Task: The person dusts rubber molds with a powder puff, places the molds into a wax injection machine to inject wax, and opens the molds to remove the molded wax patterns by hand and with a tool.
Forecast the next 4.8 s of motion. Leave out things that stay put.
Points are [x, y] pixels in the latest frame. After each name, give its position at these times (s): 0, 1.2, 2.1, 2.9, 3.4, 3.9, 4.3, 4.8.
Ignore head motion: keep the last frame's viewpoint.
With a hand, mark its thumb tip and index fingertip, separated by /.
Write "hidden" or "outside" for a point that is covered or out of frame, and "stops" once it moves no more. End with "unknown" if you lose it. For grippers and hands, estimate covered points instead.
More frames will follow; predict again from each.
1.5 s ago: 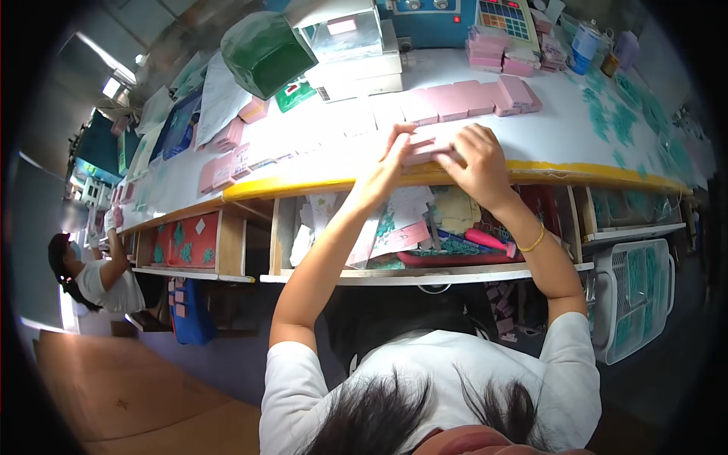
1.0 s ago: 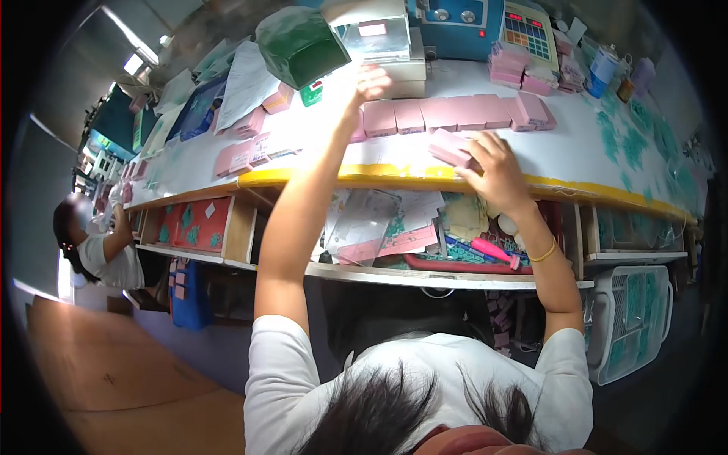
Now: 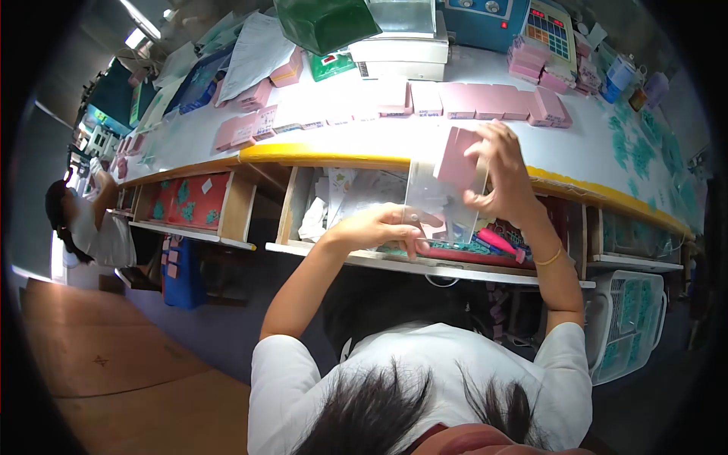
pink rubber mold: [458, 158] [390, 17] hidden hidden hidden hidden hidden hidden
pink rubber mold: [394, 96] [394, 96] [394, 96] [394, 95] [221, 117] hidden hidden hidden
clear plastic plate: [444, 199] [396, 43] [408, 23] stops
left hand: [420, 231]/[439, 227] [349, 54]/[368, 61] [397, 53]/[383, 42] [419, 89]/[393, 55] [232, 116]/[229, 109] [239, 267]/[225, 243] outside outside
right hand: [471, 179]/[477, 148] [485, 147]/[489, 118] [487, 147]/[487, 129] [492, 150]/[490, 134] [490, 145]/[486, 134] [489, 146]/[489, 137] stops

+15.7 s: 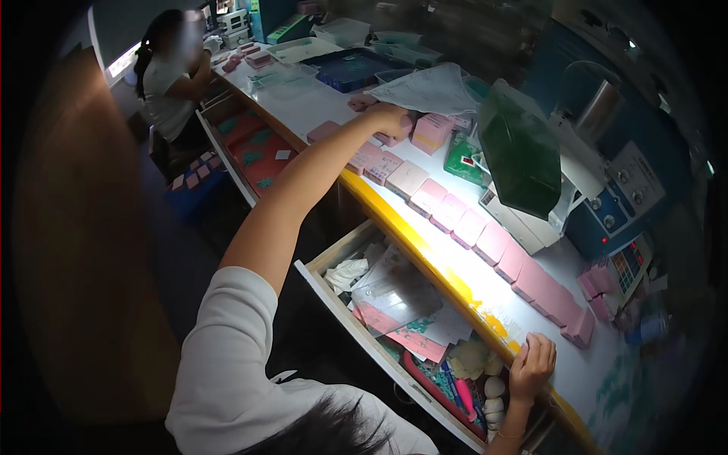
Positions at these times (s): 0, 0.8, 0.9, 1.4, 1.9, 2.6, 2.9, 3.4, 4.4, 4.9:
white paper sheet: [428, 90] [435, 91] [439, 88] [432, 84] [432, 84] [443, 77] [439, 73] hidden hidden hidden
left hand: [403, 140]/[406, 112] [405, 101]/[411, 80] [417, 109]/[424, 88] [442, 137]/[435, 104] [451, 141]/[442, 118] [443, 103]/[443, 95] [437, 105]/[443, 103] [422, 85]/[421, 84] [486, 305]/[497, 311] [486, 293]/[499, 319]

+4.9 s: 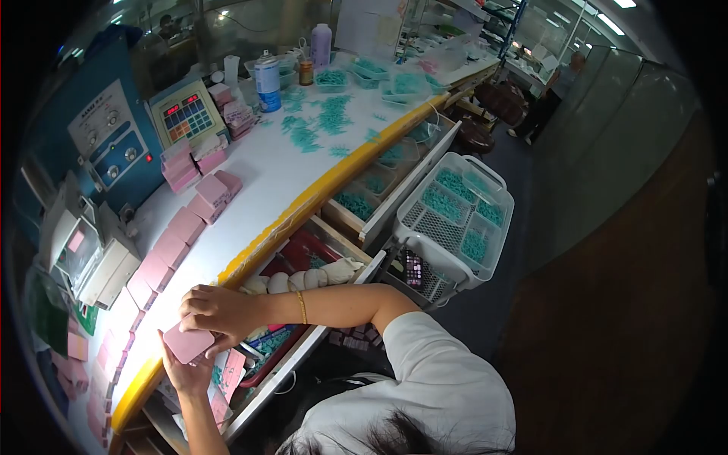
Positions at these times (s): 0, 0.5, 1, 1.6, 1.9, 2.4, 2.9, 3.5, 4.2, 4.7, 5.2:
pink rubber mold bottom half: [191, 346] [193, 349] [196, 349] [198, 348] [198, 348] [197, 348] [201, 349] [201, 351] [216, 350] [224, 347] [199, 348]
pink rubber mold top half: [188, 340] [191, 344] [194, 345] [197, 342] [197, 342] [196, 342] [201, 341] [199, 345] [213, 343] [222, 338] [189, 295]
left hand: [160, 331]/[184, 314] [162, 332]/[186, 317] [163, 332]/[189, 316] [164, 332]/[191, 316] [163, 332]/[192, 317] [161, 333]/[191, 316] [186, 347]/[201, 310] [184, 349]/[204, 313] [200, 344]/[219, 312] [199, 332]/[227, 314] [163, 333]/[200, 313]
right hand: [213, 359]/[187, 329] [217, 360]/[190, 333] [217, 361]/[190, 333] [217, 357]/[188, 332] [217, 356]/[189, 333] [216, 357]/[189, 332] [328, 138]/[323, 123] [442, 173]/[442, 163] [438, 215]/[426, 217] [251, 354]/[225, 330] [199, 263]/[201, 258]

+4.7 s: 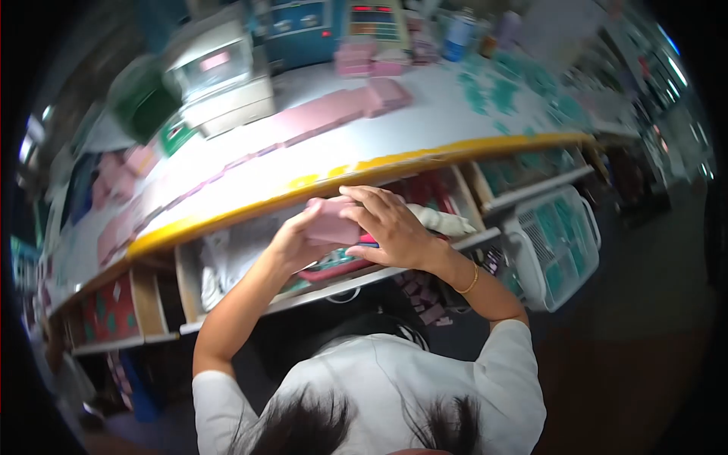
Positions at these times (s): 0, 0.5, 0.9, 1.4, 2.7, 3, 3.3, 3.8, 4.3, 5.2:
pink rubber mold: [214, 60] [214, 60] [214, 60] [214, 60] [214, 60] [214, 60] [214, 60] [214, 60] [214, 60] [223, 151]
clear plastic plate: [218, 76] [218, 76] [218, 76] [218, 76] [218, 76] [218, 76] [218, 76] [218, 76] [218, 76] [230, 180]
pink rubber mold bottom half: [332, 226] [301, 214] [298, 225] [327, 207] [327, 218] [329, 221] [331, 222] [259, 170] [298, 158] [340, 152]
pink rubber mold top half: [333, 217] [330, 161] [264, 184] [264, 184] [264, 184] [264, 184] [264, 184] [264, 184] [299, 169] [340, 161]
white cloth powder puff: [435, 220] [435, 220] [405, 213] [351, 232] [367, 218] [359, 234] [397, 217] [394, 214] [386, 216] [386, 216]
left hand: [318, 198]/[349, 199] [273, 182]/[324, 184] [279, 192]/[319, 193] [313, 197]/[341, 206] [318, 179]/[349, 175] [313, 192]/[349, 219] [312, 197]/[336, 215] [267, 183]/[276, 149] [307, 174]/[299, 157] [222, 193]/[242, 199]
right hand: [354, 247]/[350, 210] [353, 139]/[354, 138] [415, 221]/[418, 203] [380, 237]/[376, 212] [387, 232]/[375, 192] [388, 230]/[380, 217] [410, 231]/[413, 216] [401, 217]/[397, 197] [313, 170]/[310, 146] [343, 168]/[347, 139]

